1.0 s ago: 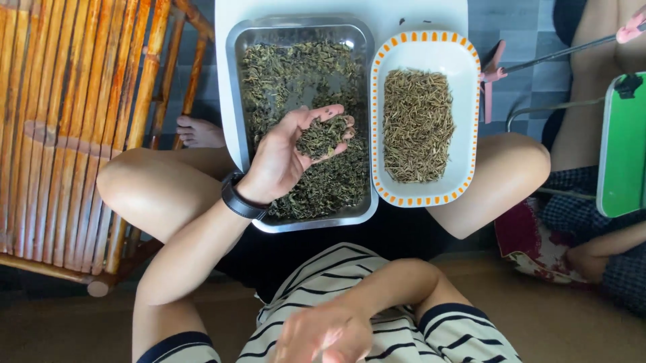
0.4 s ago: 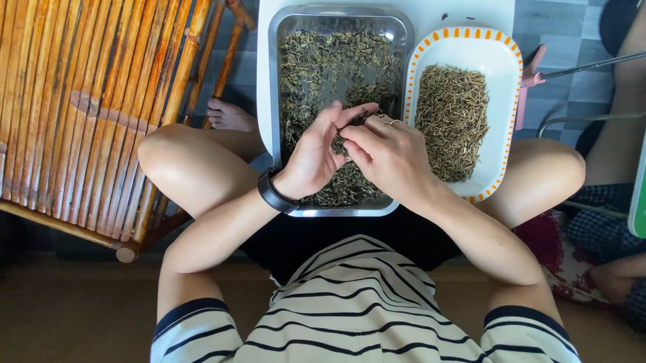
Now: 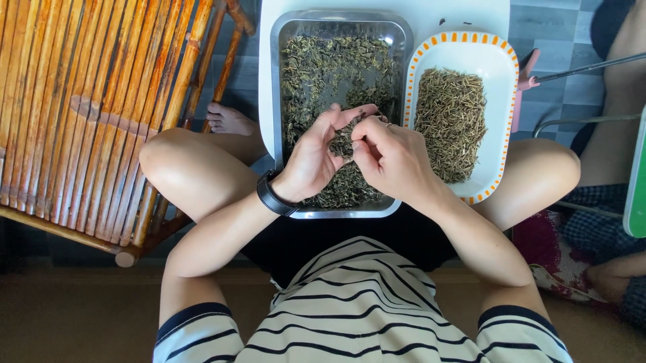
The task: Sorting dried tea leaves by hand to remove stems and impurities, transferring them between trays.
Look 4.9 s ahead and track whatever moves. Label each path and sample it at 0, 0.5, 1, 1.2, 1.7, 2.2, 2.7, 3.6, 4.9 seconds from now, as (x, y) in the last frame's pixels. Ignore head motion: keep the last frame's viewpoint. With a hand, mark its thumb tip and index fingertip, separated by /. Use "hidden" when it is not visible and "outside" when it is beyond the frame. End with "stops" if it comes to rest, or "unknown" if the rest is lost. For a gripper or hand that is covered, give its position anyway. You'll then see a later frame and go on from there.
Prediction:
left hand: (340, 100)/(373, 98) (339, 105)/(371, 99) (349, 128)/(366, 97) (351, 130)/(367, 97) (349, 132)/(366, 99) (343, 115)/(357, 89) (343, 119)/(349, 86) (351, 125)/(358, 92) (355, 136)/(358, 105)
right hand: (355, 139)/(353, 141) (409, 143)/(407, 160) (466, 146)/(453, 164) (442, 143)/(441, 151) (379, 147)/(372, 143) (367, 171)/(366, 173) (362, 173)/(365, 179) (372, 164)/(372, 171) (380, 178)/(379, 185)

